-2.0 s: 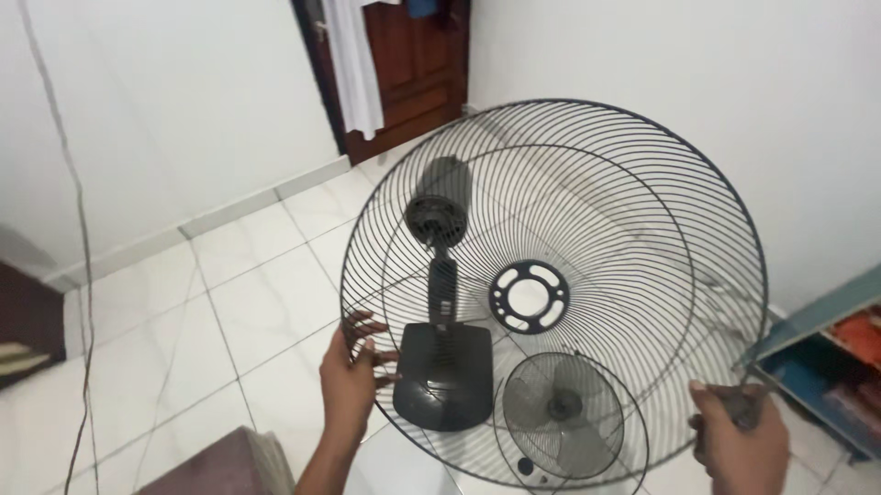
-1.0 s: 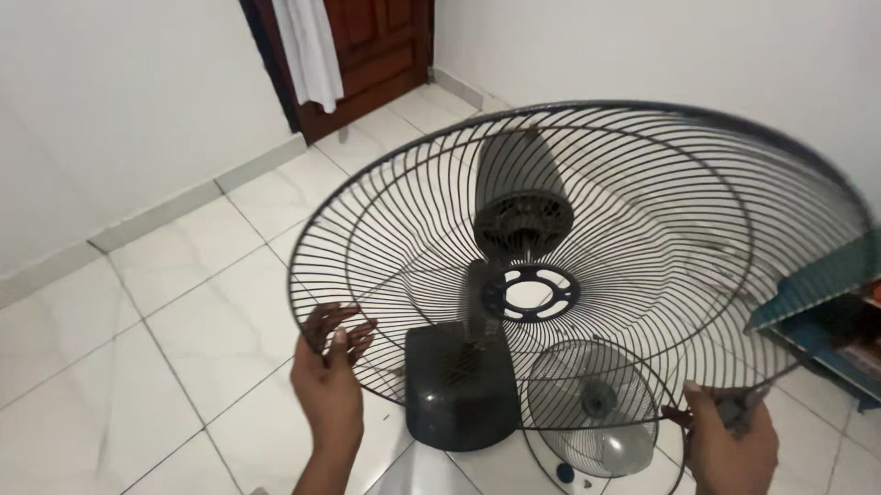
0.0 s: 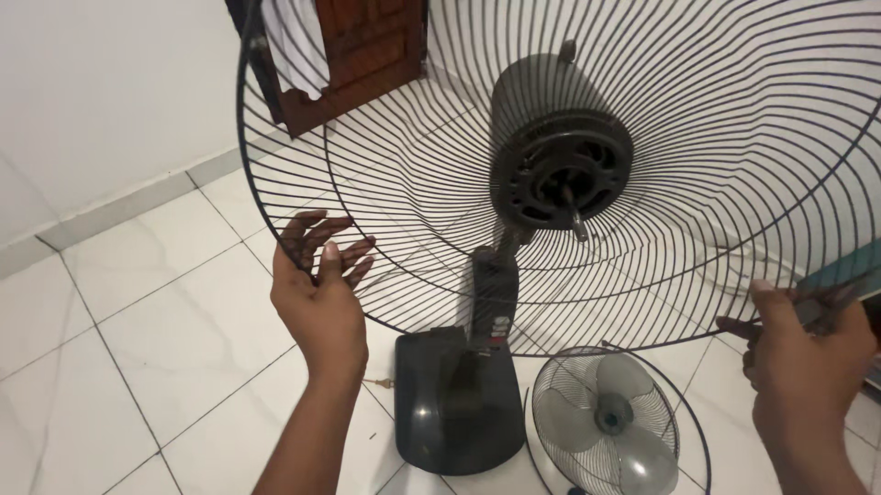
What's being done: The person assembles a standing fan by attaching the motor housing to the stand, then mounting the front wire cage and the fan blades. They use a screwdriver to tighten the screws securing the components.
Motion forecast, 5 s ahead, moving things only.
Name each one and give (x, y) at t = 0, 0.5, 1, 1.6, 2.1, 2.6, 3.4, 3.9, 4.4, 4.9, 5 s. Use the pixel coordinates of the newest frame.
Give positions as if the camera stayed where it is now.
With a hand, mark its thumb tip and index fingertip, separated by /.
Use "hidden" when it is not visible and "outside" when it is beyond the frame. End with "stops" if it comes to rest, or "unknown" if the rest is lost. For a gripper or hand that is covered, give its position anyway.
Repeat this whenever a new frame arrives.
black plastic locking ring: (815, 312) (802, 313) (783, 296) (779, 302) (790, 382) (658, 337) (577, 292) (593, 282) (589, 190) (585, 185) (582, 185)
small screwdriver: (844, 298) (820, 304) (805, 285) (795, 287) (807, 394) (734, 383) (705, 400) (634, 346) (620, 223) stops
left hand: (332, 246)/(321, 212) (329, 245)/(319, 210) (339, 237)/(331, 208) (336, 225)/(313, 196) (345, 208)/(309, 167) (350, 272)/(262, 232) (538, 303)/(535, 267) (563, 303)/(560, 261) (330, 192)/(310, 126) (311, 121)/(317, 50) (313, 108)/(321, 52)
right hand: (761, 286)/(793, 300) (745, 291)/(766, 298) (733, 275)/(750, 286) (728, 285)/(751, 282) (728, 361)/(801, 358) (594, 333)/(682, 280) (575, 360)/(651, 309) (566, 293)/(630, 236) (541, 210)/(624, 168) (532, 204)/(614, 159) (535, 207)/(616, 153)

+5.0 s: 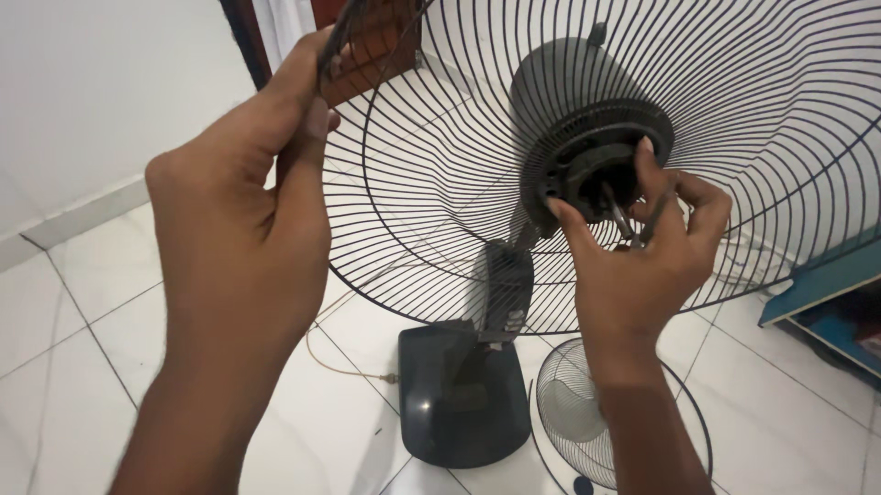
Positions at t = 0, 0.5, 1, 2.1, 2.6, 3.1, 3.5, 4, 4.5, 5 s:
black wire rear fan grille: (599, 161) (600, 156) (597, 155) (593, 155) (596, 156) (587, 167) (589, 182) (608, 158) (590, 165) (586, 160)
black plastic locking ring: (603, 182) (604, 177) (605, 181) (594, 188) (595, 188) (597, 193) (608, 205) (595, 187) stops
small screwdriver: (650, 221) (657, 208) (656, 203) (632, 195) (639, 188) (634, 199) (650, 225) (617, 239) hidden hidden
left hand: (325, 106)/(334, 42) (320, 116)/(335, 31) (332, 136)/(279, 20) (512, 305)/(515, 227) (500, 299)/(494, 215) (485, 308)/(472, 226) (497, 352)/(491, 340) (604, 234)/(618, 162) (577, 231)/(607, 204) (565, 227)/(607, 204)
right hand: (551, 205)/(641, 147) (554, 198)/(642, 162) (555, 189)/(639, 201) (549, 192)/(632, 191) (548, 188)/(635, 196) (547, 192)/(632, 202) (553, 204)/(643, 215) (562, 245)/(627, 205) (650, 310)/(652, 235) (629, 319)/(614, 248)

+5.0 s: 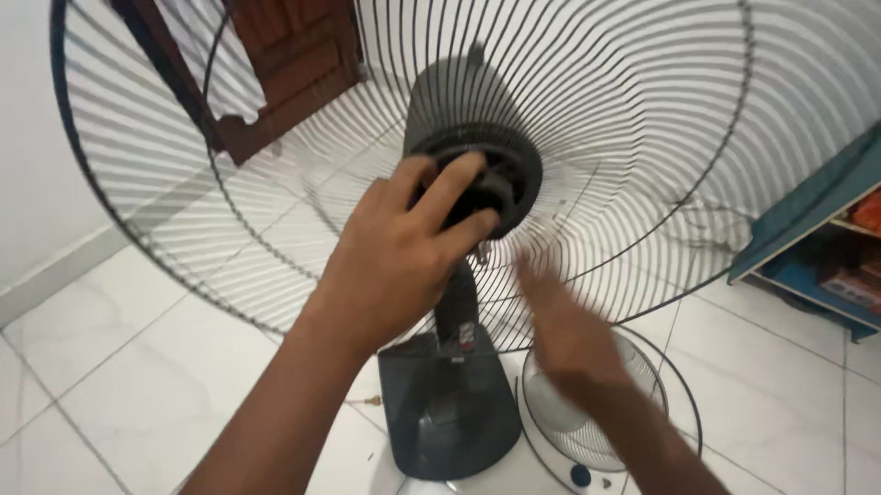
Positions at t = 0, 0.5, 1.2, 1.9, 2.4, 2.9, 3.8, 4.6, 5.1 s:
black wire rear fan grille: (475, 172) (466, 170) (409, 171) (402, 165) (401, 166) (458, 228) (495, 154) (524, 155) (511, 159)
black plastic locking ring: (476, 201) (478, 196) (465, 205) (464, 197) (464, 200) (459, 229) (471, 216) (482, 215) (479, 221)
small screwdriver: hidden hidden (492, 243) (492, 242) (494, 244) (472, 260) (489, 227) (533, 244) (492, 337)
left hand: (453, 246)/(486, 218) (453, 244)/(480, 196) outside outside/(196, 22) outside (111, 70)/outside (80, 30)/outside (53, 4)/outside (80, 59)/outside
right hand: (550, 317)/(524, 250) (549, 269)/(557, 231) (434, 240)/(506, 201) (444, 234)/(469, 165) (448, 254)/(476, 181) (443, 268)/(462, 202) (433, 262)/(494, 215) (464, 199)/(506, 242) (493, 203)/(475, 243)

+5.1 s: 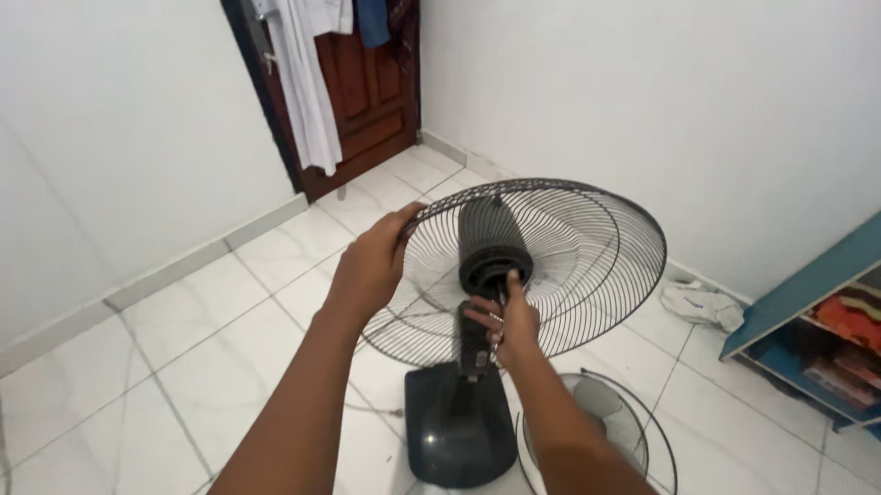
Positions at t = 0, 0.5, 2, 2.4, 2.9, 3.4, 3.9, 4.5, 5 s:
black wire rear fan grille: (502, 271) (512, 266) (519, 279) stops
small screwdriver: (496, 337) hidden (506, 317) (507, 316) (507, 316) (508, 315) (519, 313) (532, 310) (530, 305)
left hand: (405, 235)/(416, 202) (407, 234)/(419, 205) (417, 237)/(427, 211) (419, 238)/(429, 212) (421, 238)/(429, 211) (420, 238)/(430, 212) (421, 235)/(431, 209) (426, 236)/(438, 209) (425, 232)/(438, 206)
right hand: (504, 273)/(494, 289) (485, 280)/(481, 301) (517, 279)/(499, 302) (510, 277)/(503, 301) (509, 277)/(501, 308) (519, 279)/(501, 307) (518, 277)/(505, 305) (507, 281)/(533, 306) (501, 287)/(537, 294)

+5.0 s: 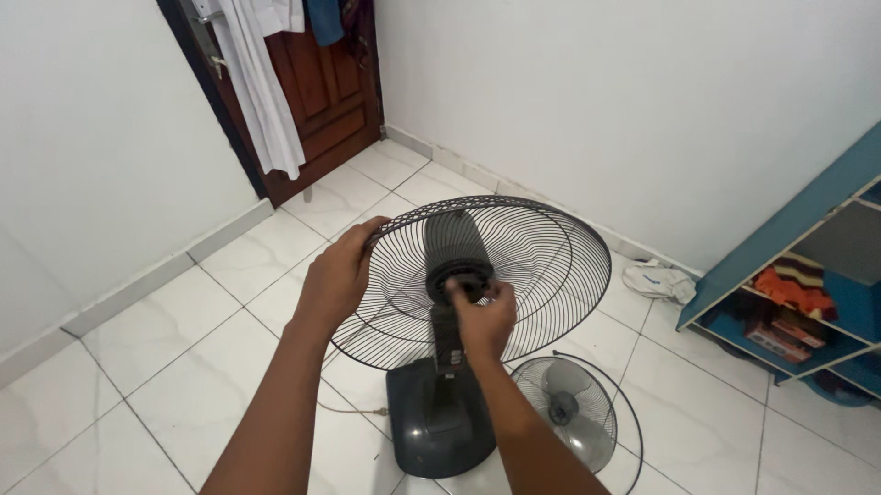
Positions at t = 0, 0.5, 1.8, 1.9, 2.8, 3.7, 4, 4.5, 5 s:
small screwdriver: (485, 298) (467, 331) (463, 275) (464, 273) (471, 304) (484, 281) (492, 281) (481, 276) (497, 282)
left hand: (371, 244)/(382, 218) (375, 241)/(385, 217) (377, 243)/(389, 216) (377, 243)/(387, 215) (379, 242)/(388, 216) (384, 245)/(395, 218) (388, 245)/(398, 217) stops
right hand: (455, 284)/(490, 287) (467, 276)/(465, 298) (447, 293)/(486, 280) (447, 290)/(485, 279) (481, 277)/(471, 291) (451, 292)/(488, 287) (456, 290)/(489, 287) (452, 291)/(497, 282) (458, 293)/(496, 289)

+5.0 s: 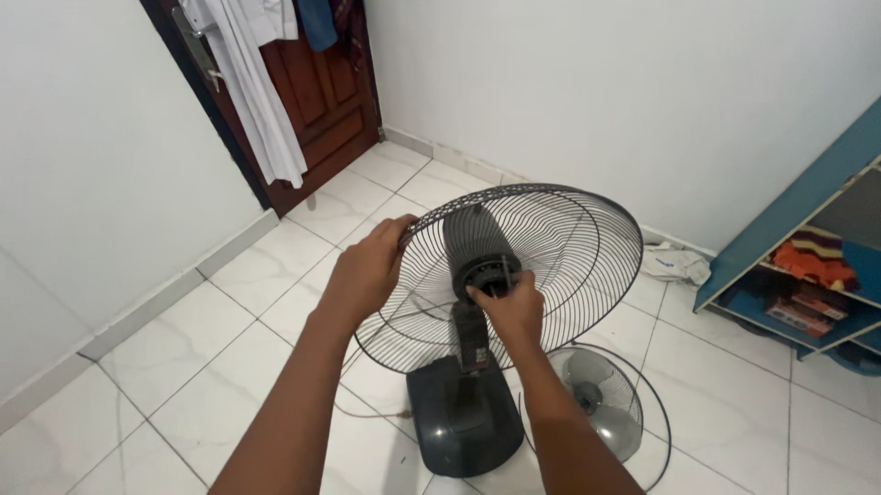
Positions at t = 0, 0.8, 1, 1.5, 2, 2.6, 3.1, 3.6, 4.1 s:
black wire rear fan grille: (493, 276) (499, 272) (502, 269) (498, 275) (502, 266) (507, 274) (512, 278) (510, 274) (500, 275)
small screwdriver: (508, 276) (562, 327) (561, 324) (578, 321) (592, 328) (656, 202) (669, 211) (662, 209) (669, 206)
left hand: (403, 247)/(412, 220) (411, 222)/(415, 208) (413, 219)/(416, 205) (398, 233)/(408, 211) (398, 234)/(410, 206) (395, 248)/(402, 227) stops
right hand: (470, 290)/(507, 283) (543, 326)/(537, 325) (541, 327)/(536, 328) (553, 321)/(550, 320) (574, 315)/(575, 310) (638, 217)/(643, 209) (646, 223)/(652, 216) stops

